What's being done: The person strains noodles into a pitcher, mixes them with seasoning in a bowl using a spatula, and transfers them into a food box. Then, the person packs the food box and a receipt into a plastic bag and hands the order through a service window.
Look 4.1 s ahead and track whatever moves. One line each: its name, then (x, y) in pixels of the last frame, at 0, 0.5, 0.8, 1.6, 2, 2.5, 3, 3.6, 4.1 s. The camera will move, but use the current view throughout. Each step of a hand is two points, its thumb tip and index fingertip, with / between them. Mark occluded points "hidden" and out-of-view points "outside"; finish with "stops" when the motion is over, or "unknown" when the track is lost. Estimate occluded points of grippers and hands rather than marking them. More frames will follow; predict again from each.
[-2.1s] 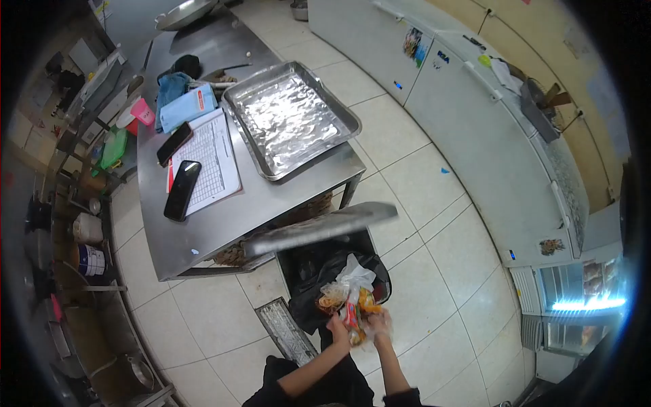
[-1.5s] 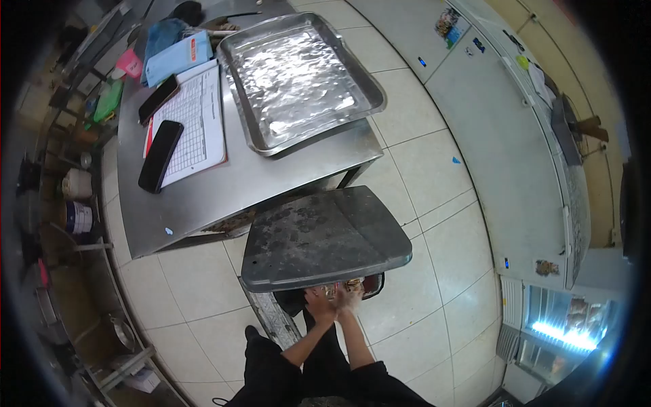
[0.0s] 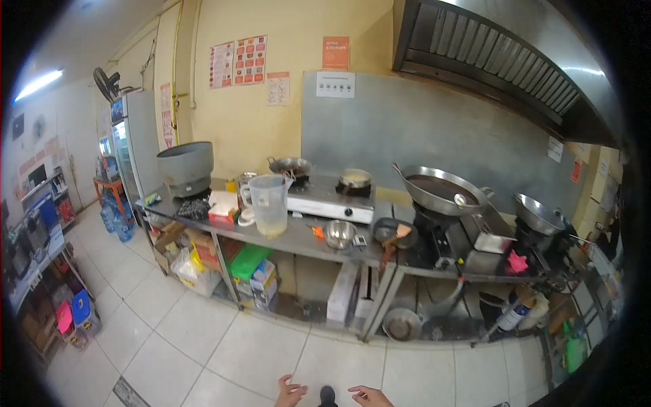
saucepan with wooden handle: (355, 179) (355, 179) (353, 175) (339, 171) (310, 165) (293, 160) (291, 159) (285, 157) (280, 159)
mesh strainer with wooden handle: hidden (274, 198) (274, 198) (273, 188) (269, 170) stops
cooked yellow noodles: (355, 178) (355, 178) (353, 175) (338, 174) (308, 170) (291, 168) (286, 171) (277, 176) (270, 162)
left hand: (303, 388)/(288, 376) (265, 245)/(255, 241) (278, 169)/(276, 162) (269, 156)/(269, 161) (261, 142)/(259, 143) (262, 132)/(260, 135) stops
right hand: (355, 392)/(353, 386) (348, 191)/(348, 195) (344, 181)/(343, 183) (341, 182)/(342, 182) (319, 174)/(320, 174) (308, 169)/(309, 170) (308, 171)/(308, 171) (304, 172)/(305, 172) (302, 174)/(304, 172)

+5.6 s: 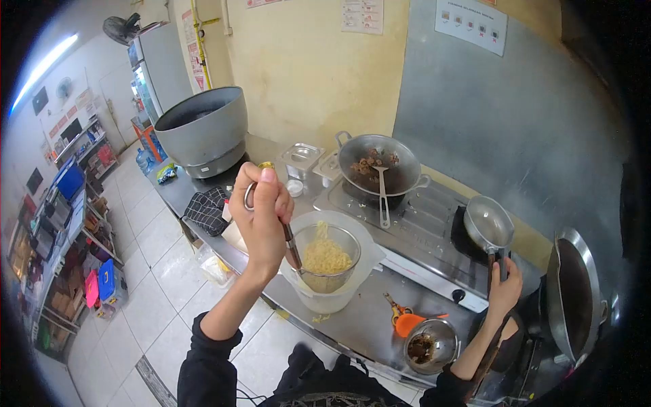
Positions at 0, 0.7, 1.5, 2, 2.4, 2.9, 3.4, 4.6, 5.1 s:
mesh strainer with wooden handle: (325, 254) (317, 243) (306, 228) (309, 236) (307, 243) (315, 245) (322, 243) (438, 347) (425, 319)
cooked yellow noodles: (325, 258) (329, 253) (331, 250) (331, 256) (329, 260) (333, 261) (340, 260) (442, 353) (432, 349)
left hand: (266, 170)/(269, 190) (213, 219)/(209, 153) (113, 218)/(110, 215) (114, 219)/(112, 218) (114, 221)/(111, 221) (114, 232)/(113, 228) (123, 224)/(120, 220) (138, 217)/(133, 217) unknown
right hand: (498, 267)/(508, 261) (304, 231)/(306, 241) (338, 209)/(326, 233) (342, 212)/(332, 237) (339, 221)/(330, 243) (349, 225)/(338, 245) (356, 230)/(341, 250) (370, 328)/(390, 332) unknown

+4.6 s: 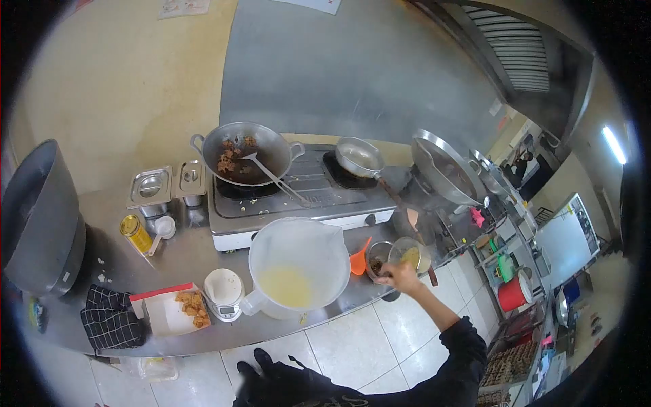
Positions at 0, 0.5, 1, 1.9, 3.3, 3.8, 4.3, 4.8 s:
mesh strainer with wooden handle: (409, 256) (414, 243) (424, 218) (286, 276) stops
cooked yellow noodles: (411, 257) (395, 262) (382, 266) (382, 266) (382, 260) (383, 270) (381, 271) (384, 267)
orange plastic spatula: (358, 261) (358, 261) (358, 261) (359, 261) (394, 273) (391, 256) (396, 265) (403, 275)

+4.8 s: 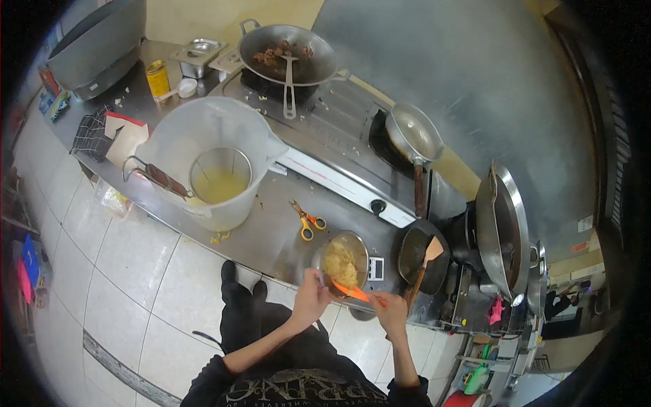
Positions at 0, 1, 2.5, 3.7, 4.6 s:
cooked yellow noodles: (342, 265) (333, 266) (327, 261) (327, 267) (323, 260)
small steel mixing bowl: (344, 265) (336, 263) (336, 258) (331, 263) (330, 262)
orange plastic spatula: (351, 291) (334, 257) (329, 255) (322, 266) (332, 270)
left hand: (325, 290)/(319, 276) (318, 288)/(310, 275) (316, 279)/(308, 265) (308, 284)/(299, 270) (305, 281)/(297, 266)
right hand: (369, 295)/(369, 293) (352, 267)/(354, 269) (345, 266)/(348, 268) (347, 269)/(351, 269) (352, 280)/(356, 281)

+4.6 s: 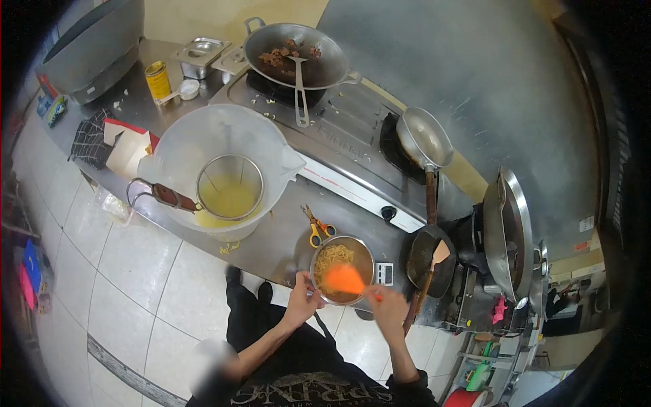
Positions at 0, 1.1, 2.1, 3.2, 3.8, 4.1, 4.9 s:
cooked yellow noodles: (336, 270) (335, 276) (335, 273) (333, 268) (334, 268) (334, 267) (329, 258)
small steel mixing bowl: (343, 271) (341, 272) (343, 273) (343, 266) (341, 268) (344, 265) (335, 258)
orange plastic spatula: (346, 280) (344, 284) (337, 280) (345, 270) (363, 255) (348, 261) (334, 278)
left hand: (318, 291)/(310, 276) (317, 292)/(308, 278) (321, 294)/(313, 280) (318, 287)/(312, 271) (318, 289)/(312, 275) (323, 287)/(315, 272) (308, 277)/(303, 260)
right hand: (366, 291)/(370, 291) (362, 287)/(365, 286) (355, 296)/(358, 296) (357, 295)/(362, 291) (377, 275)/(380, 271) (359, 281)/(363, 277) (365, 287)/(360, 281)

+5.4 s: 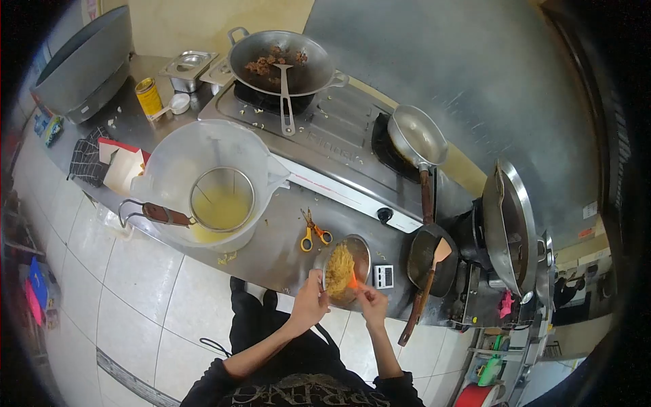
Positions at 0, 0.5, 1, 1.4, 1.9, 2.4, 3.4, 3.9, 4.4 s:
orange plastic spatula: (352, 281) (339, 273) (350, 272) (361, 274) (335, 269) (354, 267) (353, 264) (360, 283) (337, 267)
left hand: (324, 294)/(322, 278) (316, 293)/(310, 277) (320, 293)/(311, 278) (321, 292)/(312, 276) (318, 294)/(310, 278) (316, 293)/(307, 276) (311, 294)/(305, 280) (324, 295)/(321, 279) (313, 292)/(304, 278)
right hand: (354, 293)/(356, 286) (353, 296)/(355, 292) (361, 297)/(362, 292) (371, 290)/(374, 284) (353, 286)/(355, 287) (372, 277)/(374, 277) (370, 277)/(374, 279) (371, 297)/(375, 293) (354, 284)/(358, 283)

